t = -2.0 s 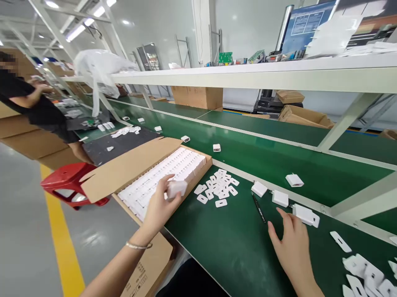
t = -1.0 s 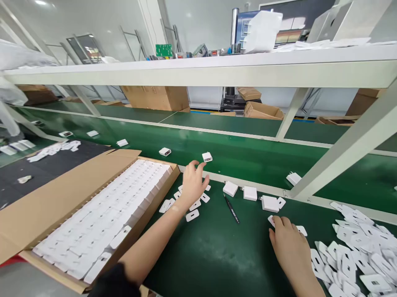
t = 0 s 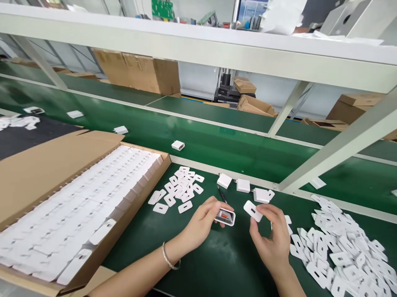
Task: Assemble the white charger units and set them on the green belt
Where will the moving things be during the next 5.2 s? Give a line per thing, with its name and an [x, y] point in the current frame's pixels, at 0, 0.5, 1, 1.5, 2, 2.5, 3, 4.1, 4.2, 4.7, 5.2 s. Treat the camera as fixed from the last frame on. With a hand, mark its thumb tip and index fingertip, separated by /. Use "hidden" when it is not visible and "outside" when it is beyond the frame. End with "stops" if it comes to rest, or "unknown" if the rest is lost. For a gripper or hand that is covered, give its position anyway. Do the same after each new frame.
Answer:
white charger: [225, 216] [229, 216] [227, 214] [230, 218] [227, 216] [228, 219] [229, 222] [228, 218] [228, 216] [230, 219] [216, 192]
white slotted charger cover: [252, 210] [231, 215] [228, 217] [231, 227] [228, 227] [229, 227] [230, 231] [228, 225] [227, 222] [228, 229] [212, 202]
left hand: [221, 200]/[232, 211] [224, 210]/[234, 214] [225, 214]/[233, 211] [226, 224]/[240, 209] [227, 221]/[238, 217] [225, 221]/[236, 219] [227, 227]/[238, 211] [221, 218]/[236, 215] [219, 213]/[235, 214] [227, 230]/[236, 213] [209, 194]/[215, 187]
right hand: [255, 217]/[256, 209] [235, 221]/[232, 215] [233, 225]/[232, 212] [237, 222]/[231, 211] [233, 222]/[227, 213] [232, 224]/[227, 216] [238, 226]/[231, 213] [237, 220]/[227, 213] [239, 218]/[227, 209] [227, 228]/[228, 209] [228, 223]/[230, 198]

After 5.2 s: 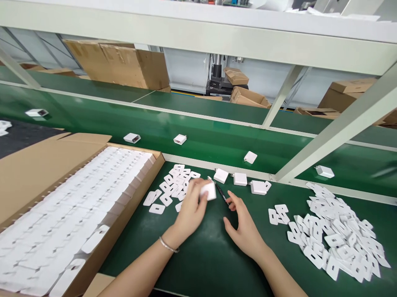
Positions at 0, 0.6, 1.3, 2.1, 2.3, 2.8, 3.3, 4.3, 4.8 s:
white charger: [208, 191] [192, 174] [224, 208] [224, 212] [223, 210] [187, 181] [218, 162] [216, 192] [229, 209]
white slotted charger cover: [210, 198] [194, 179] [224, 219] [222, 223] [221, 220] [208, 190] stops
white slotted charger cover: [273, 216] [273, 216] [273, 216] [273, 216] [273, 216] [273, 216] [268, 214] [260, 209] [240, 202]
left hand: [206, 190]/[212, 183] [193, 179]/[194, 174] [223, 210]/[225, 202] [221, 205]/[226, 204] [220, 202]/[224, 201] [185, 175]/[186, 174] [225, 162]/[223, 156] [224, 179]/[224, 175] [228, 195]/[234, 198]
right hand: [227, 216]/[227, 192] [231, 211]/[228, 199] [225, 219]/[226, 199] [224, 223]/[227, 202] [223, 220]/[227, 198] [246, 208]/[245, 196] [244, 212]/[242, 199] [265, 213]/[260, 214] [241, 204]/[239, 197]

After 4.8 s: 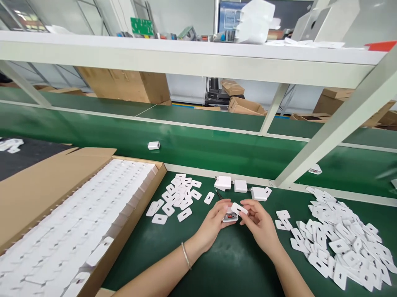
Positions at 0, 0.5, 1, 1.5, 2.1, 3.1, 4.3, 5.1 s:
white charger: [230, 216] [233, 213] [238, 220] [236, 218] [238, 217] [234, 220] [206, 194] [206, 210]
white slotted charger cover: [239, 209] [234, 212] [239, 220] [237, 222] [238, 225] [234, 225] [211, 205] [211, 205]
white slotted charger cover: [282, 225] [282, 225] [282, 225] [282, 225] [282, 225] [282, 225] [282, 225] [261, 212]
left hand: [227, 202]/[234, 205] [233, 213]/[237, 200] [233, 220]/[244, 214] [234, 218]/[240, 210] [236, 221]/[234, 211] [230, 217]/[237, 215] [206, 192]/[204, 189] [212, 205]/[215, 203]
right hand: [241, 211]/[238, 204] [237, 213]/[238, 203] [237, 211]/[232, 206] [238, 215]/[237, 205] [243, 219]/[239, 209] [239, 217]/[233, 212] [250, 212]/[247, 202] [263, 219]/[259, 213]

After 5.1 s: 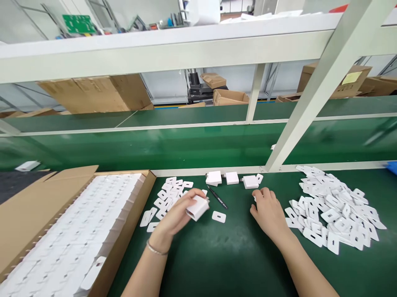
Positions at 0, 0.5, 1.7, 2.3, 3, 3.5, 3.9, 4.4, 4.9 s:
white charger: [197, 208] [206, 204] [222, 208] [221, 212] [221, 212] [221, 219] [222, 214] [220, 218] [221, 214]
white slotted charger cover: [255, 198] [249, 195] [222, 211] [221, 217] [221, 215] [222, 228] [222, 219] [221, 228] [221, 221]
left hand: [202, 202]/[206, 199] [208, 197]/[210, 198] [222, 207]/[228, 197] [219, 212]/[230, 207] [217, 212]/[229, 205] [219, 230]/[231, 215] [213, 215]/[229, 207] [214, 225]/[229, 212] [220, 219]/[224, 203]
right hand: [258, 204]/[254, 199] [248, 197]/[244, 192] [230, 202]/[221, 201] [228, 211]/[221, 202] [226, 214]/[221, 202] [229, 224]/[222, 207] [231, 213]/[221, 205] [227, 221]/[220, 207] [222, 220]/[221, 202]

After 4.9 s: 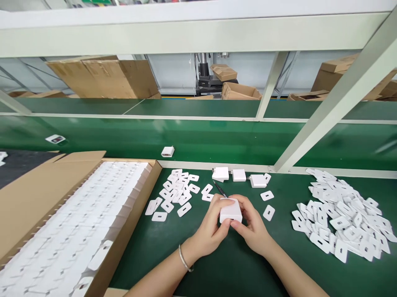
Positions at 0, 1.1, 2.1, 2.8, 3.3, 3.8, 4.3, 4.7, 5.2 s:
white charger: [230, 212] [123, 208] [111, 239] stops
white charger: [167, 152] [167, 152] [232, 153] [232, 192] [229, 201] [234, 203] [232, 201] [235, 205] [239, 205]
white slotted charger cover: [231, 219] [124, 205] [111, 239] stops
white slotted charger cover: [267, 196] hidden [249, 195] [252, 200] [234, 202] [237, 209] [233, 205] [236, 212] [239, 209]
left hand: [228, 217]/[232, 201] [120, 216]/[118, 205] [232, 155]/[234, 148] [226, 180]/[236, 185] [228, 196]/[237, 195] [232, 203]/[243, 197] [224, 197]/[238, 192] [234, 207]/[244, 206] [235, 206]/[244, 198]
right hand: [230, 218]/[229, 199] [250, 201]/[253, 190] [249, 195]/[249, 195] [250, 204]/[249, 195] [237, 207]/[231, 193] [241, 204]/[237, 195] [243, 202]/[235, 194] [237, 207]/[234, 199] [241, 203]/[236, 199]

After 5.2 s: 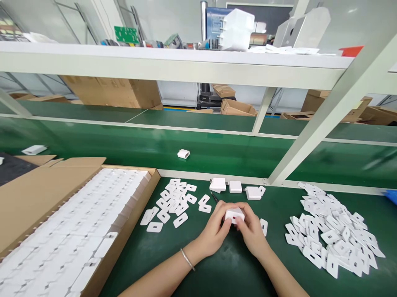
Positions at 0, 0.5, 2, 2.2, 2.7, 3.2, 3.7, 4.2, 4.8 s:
white charger: [218, 183] [218, 183] [218, 183] [218, 183] [218, 183] [218, 183] [220, 184] [214, 209] [219, 214]
white charger: [234, 215] [233, 216] [139, 198] [112, 212] [125, 210] [122, 215] [119, 222] stops
white slotted charger cover: [234, 219] [234, 224] [145, 201] [115, 209] [126, 208] [123, 214] [119, 222] stops
white slotted charger cover: [264, 227] [264, 227] [264, 227] [264, 227] [264, 227] [264, 227] [257, 222] [259, 226] [259, 226]
left hand: [231, 217]/[239, 209] [228, 217]/[239, 215] [139, 203]/[127, 206] [109, 216]/[102, 215] [126, 212]/[127, 201] [149, 211]/[144, 203] [222, 190]/[226, 181] [213, 211]/[221, 203] [220, 217]/[224, 211]
right hand: [237, 213]/[232, 210] [233, 220]/[232, 209] [253, 207]/[260, 213] [248, 213]/[254, 219] [252, 211]/[257, 214] [252, 220]/[249, 218] [252, 211]/[257, 208] [266, 204]/[266, 206] [264, 205]/[266, 211]

